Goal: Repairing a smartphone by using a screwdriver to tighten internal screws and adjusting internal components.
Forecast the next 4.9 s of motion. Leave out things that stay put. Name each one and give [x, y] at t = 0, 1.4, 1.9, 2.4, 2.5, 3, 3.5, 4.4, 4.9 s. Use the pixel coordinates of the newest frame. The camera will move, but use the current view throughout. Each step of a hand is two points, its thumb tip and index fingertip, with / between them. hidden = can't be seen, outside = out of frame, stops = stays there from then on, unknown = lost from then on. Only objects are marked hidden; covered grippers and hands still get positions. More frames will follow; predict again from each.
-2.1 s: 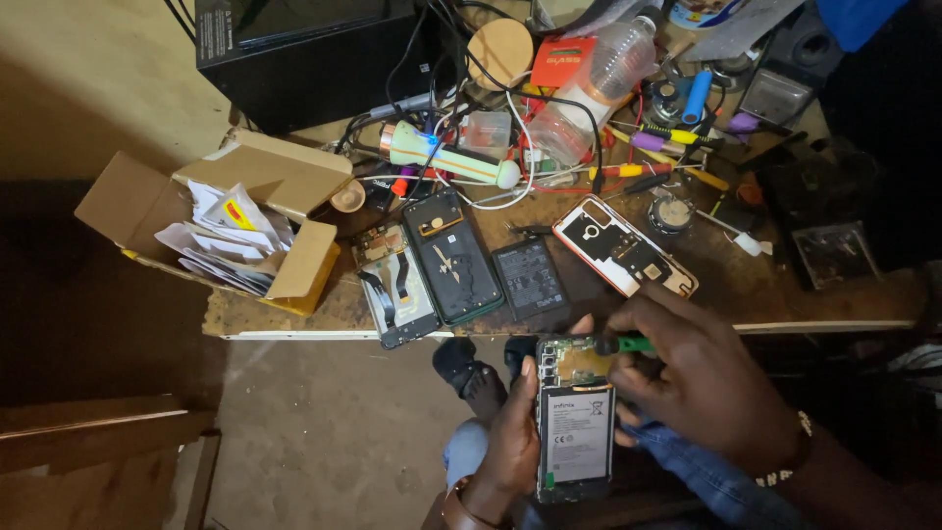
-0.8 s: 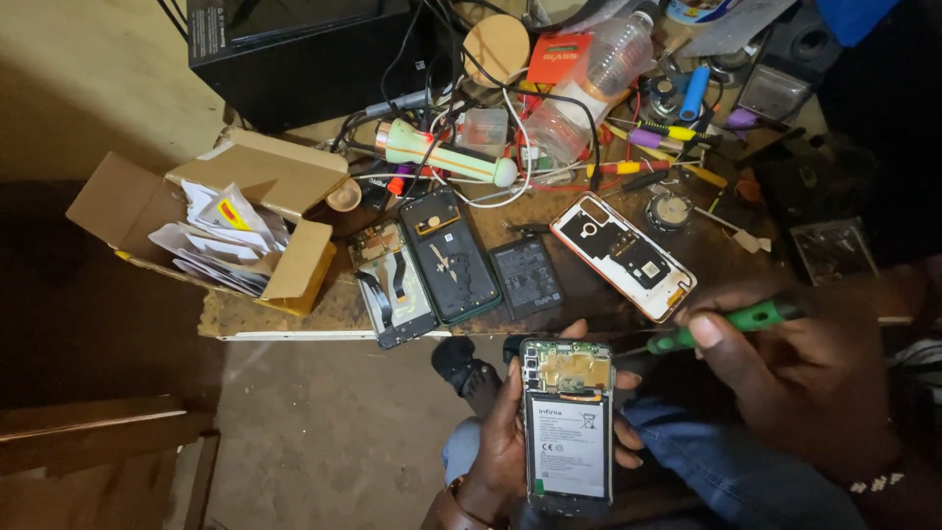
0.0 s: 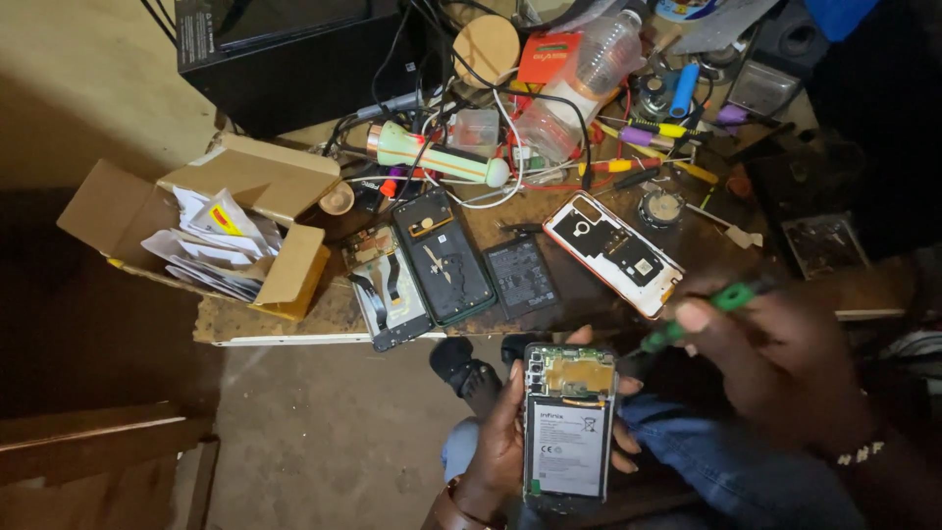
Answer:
opened smartphone with white-labelled battery: [568, 428] [560, 402] [572, 358] [573, 360] [573, 359] [575, 360] [575, 361] [568, 363] [624, 340]
green-handled screwdriver: [695, 317] [642, 327] [643, 268] [651, 271] [651, 274] [653, 274] [651, 277] [713, 254] [727, 249]
phone circuit board with gold shield: [573, 372] [557, 340] [567, 298] [567, 300] [567, 300] [568, 300] [569, 301] [560, 302] [620, 275]
left hand: [517, 365]/[590, 329] [514, 346]/[560, 299] [527, 309]/[594, 306] [527, 309]/[591, 298] [525, 309]/[594, 302] [527, 308]/[565, 272] [527, 308]/[588, 292] [516, 315]/[590, 316] [566, 278]/[657, 295]
right hand: [691, 317]/[673, 330] [625, 341]/[612, 293] [642, 278]/[623, 254] [652, 279]/[628, 252] [646, 300]/[625, 263] [649, 274]/[630, 265] [644, 306]/[627, 267] [685, 262]/[678, 240] [712, 263]/[711, 248]

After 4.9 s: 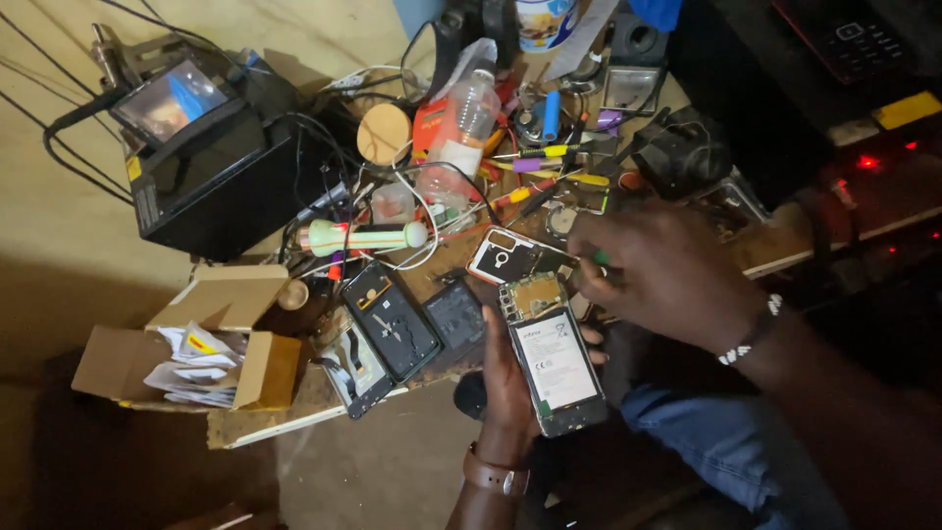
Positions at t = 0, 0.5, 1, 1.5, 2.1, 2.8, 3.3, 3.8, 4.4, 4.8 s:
opened smartphone with white-labelled battery: [553, 355] [520, 412] [509, 414] [504, 412] [510, 411] [505, 421] [516, 387] [521, 345] [524, 334] [503, 374]
green-handled screwdriver: [595, 258] [548, 301] [531, 359] [517, 395] [520, 385] [573, 298] [549, 300] [560, 266] [570, 256] [575, 242]
phone circuit board with gold shield: [534, 297] [502, 357] [487, 361] [481, 358] [486, 356] [479, 370] [494, 336] [505, 286] [505, 278] [482, 316]
left hand: [487, 314]/[574, 306] [455, 379]/[547, 358] [448, 380]/[512, 348] [442, 383]/[502, 352] [463, 384]/[511, 358] [473, 405]/[497, 330] [490, 368]/[544, 349] [493, 317]/[553, 309] [497, 301]/[553, 297] [475, 346]/[530, 339]
right hand: [589, 272]/[579, 261] [545, 281]/[552, 295] [511, 360]/[502, 361] [515, 404]/[476, 386] [510, 400]/[482, 393] [537, 314]/[538, 323] [528, 335]/[531, 339] [540, 291]/[541, 271] [570, 280]/[560, 257] [573, 272]/[565, 266]

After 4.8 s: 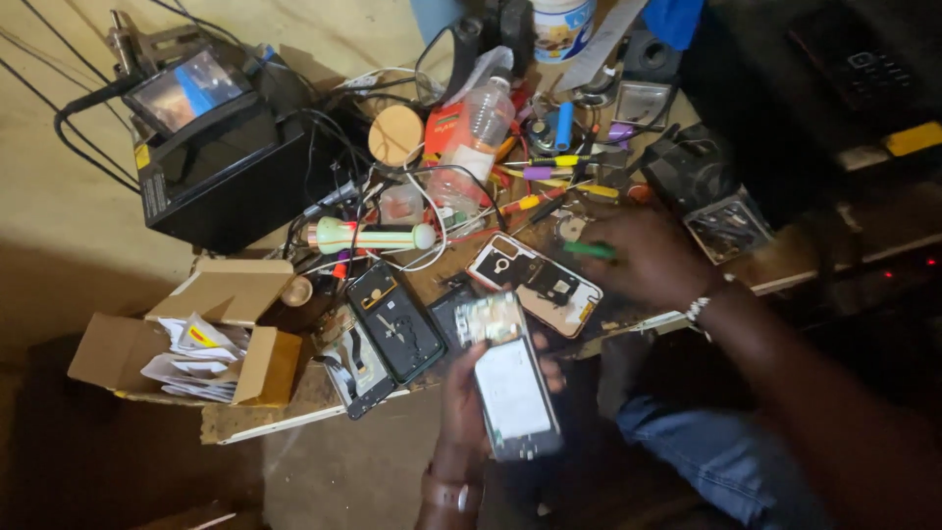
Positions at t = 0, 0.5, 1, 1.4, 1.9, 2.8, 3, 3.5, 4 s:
opened smartphone with white-labelled battery: [511, 377] [504, 430] [500, 426] [510, 435] [512, 429] stops
green-handled screwdriver: [586, 249] [563, 298] [556, 345] [545, 290] [562, 278] [513, 357] [512, 361] stops
phone circuit board with gold shield: [492, 318] [491, 379] [495, 379] [508, 386] [506, 379] stops
left hand: [484, 347]/[538, 343] [475, 406]/[512, 342] [478, 405]/[522, 349] [488, 406]/[540, 363] [491, 405]/[542, 371] [486, 398]/[529, 361] [488, 397]/[537, 375] [497, 395]/[530, 376] [505, 410]/[540, 379]
right hand: [583, 279]/[575, 272] [531, 326]/[534, 330] [528, 360]/[529, 351] [522, 315]/[530, 335] [544, 298]/[538, 314] [516, 368]/[500, 353] [517, 369]/[498, 351] [524, 377]/[518, 368] [518, 373]/[506, 357]

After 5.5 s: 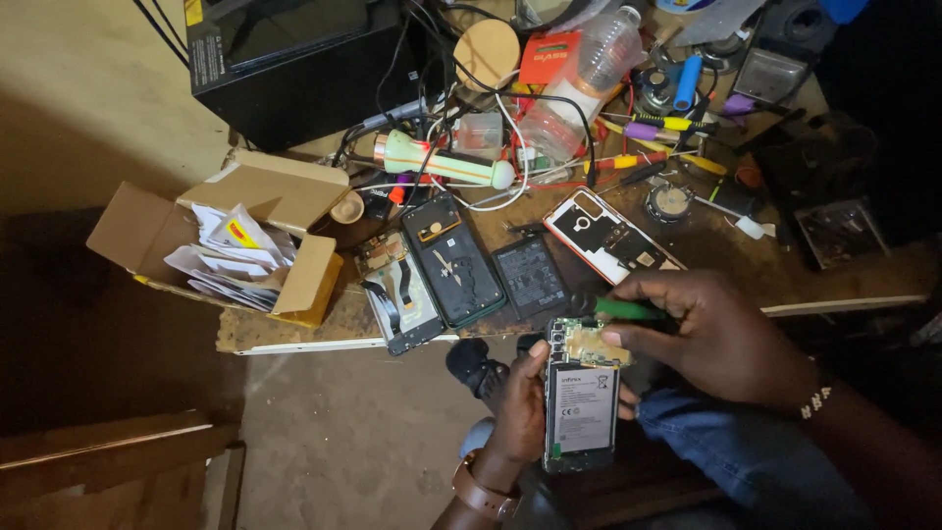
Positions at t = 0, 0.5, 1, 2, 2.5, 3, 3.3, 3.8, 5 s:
opened smartphone with white-labelled battery: [581, 396] [583, 395] [582, 396] [577, 406] [575, 422] [579, 411] [582, 404] [574, 391] [583, 395]
green-handled screwdriver: [621, 309] [623, 307] [621, 315] [619, 318] [622, 312] [619, 312] [624, 304] [648, 339] [643, 320]
phone circuit board with gold shield: [590, 344] [593, 346] [596, 348] [579, 345] [581, 351] [594, 338] [599, 342] [634, 381] [617, 400]
left hand: [540, 345]/[621, 360] [547, 347]/[611, 352] [548, 347]/[621, 356] [538, 338]/[621, 350] [548, 346]/[627, 357] [546, 338]/[600, 326] [542, 337]/[583, 310] [524, 337]/[572, 287] [599, 399]/[605, 343]
right hand: [605, 339]/[599, 319] [605, 343]/[601, 319] [605, 344]/[601, 330] [629, 334]/[587, 298] [604, 343]/[594, 315] [610, 333]/[580, 301] [611, 340]/[594, 308] [643, 371]/[620, 342] [612, 335]/[601, 330]

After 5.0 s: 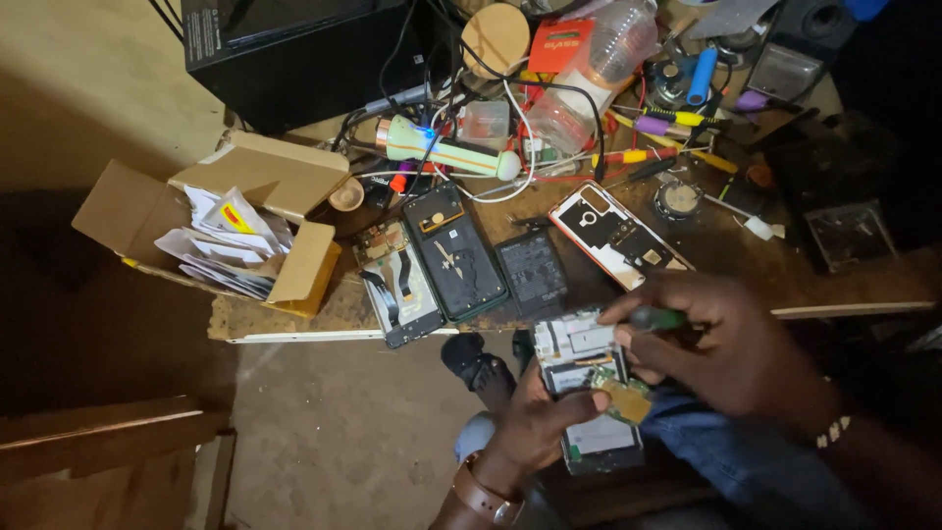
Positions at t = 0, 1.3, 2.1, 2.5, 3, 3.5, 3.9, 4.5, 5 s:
green-handled screwdriver: [655, 318] [648, 358] [636, 357] [644, 348] [601, 407] [603, 413] [607, 397] [618, 404] [616, 412]
left hand: [606, 396]/[612, 339] [606, 402]/[599, 317] [596, 401]/[592, 333] [604, 398]/[598, 339] [605, 381]/[571, 288] [594, 383]/[574, 291] [609, 385]/[603, 364] [596, 374]/[577, 294] [624, 399]/[580, 294]
right hand: [623, 332]/[611, 327] [607, 372]/[583, 353] [595, 373]/[579, 353] [601, 369]/[581, 347] [600, 387]/[556, 359] [596, 395]/[551, 365] [600, 392]/[553, 373] [574, 388]/[564, 370] [588, 395]/[575, 379]

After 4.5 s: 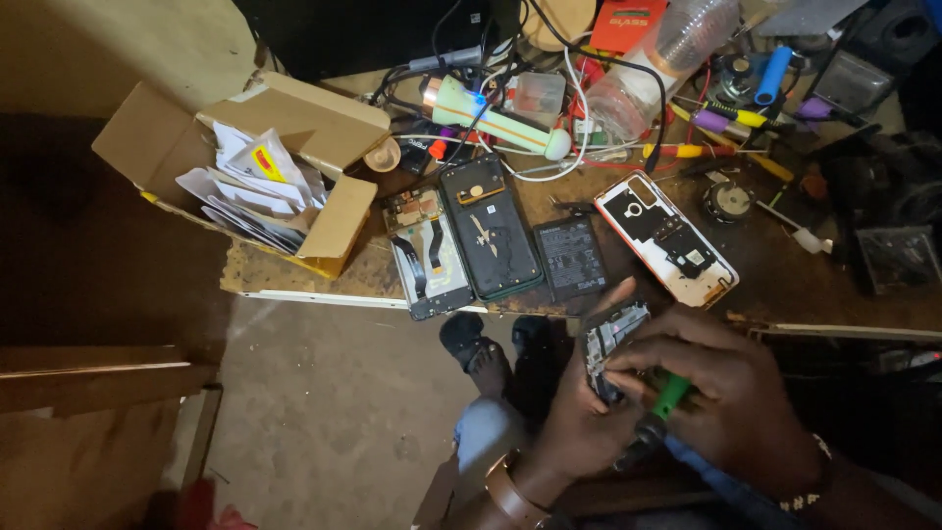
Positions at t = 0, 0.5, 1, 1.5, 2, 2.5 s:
green-handled screwdriver: [664, 405] [657, 413] [645, 415] [664, 418] [651, 424] [657, 428]
left hand: [645, 372]/[627, 287] [671, 400]/[630, 288] [665, 414]/[643, 313] [670, 410]/[646, 412] [669, 413]/[635, 300] [658, 415]/[657, 353]
right hand: [616, 384]/[608, 364] [627, 393]/[615, 374] [617, 396]/[631, 406] [629, 396]/[620, 378] [625, 411]/[632, 408] [645, 408]/[646, 407]

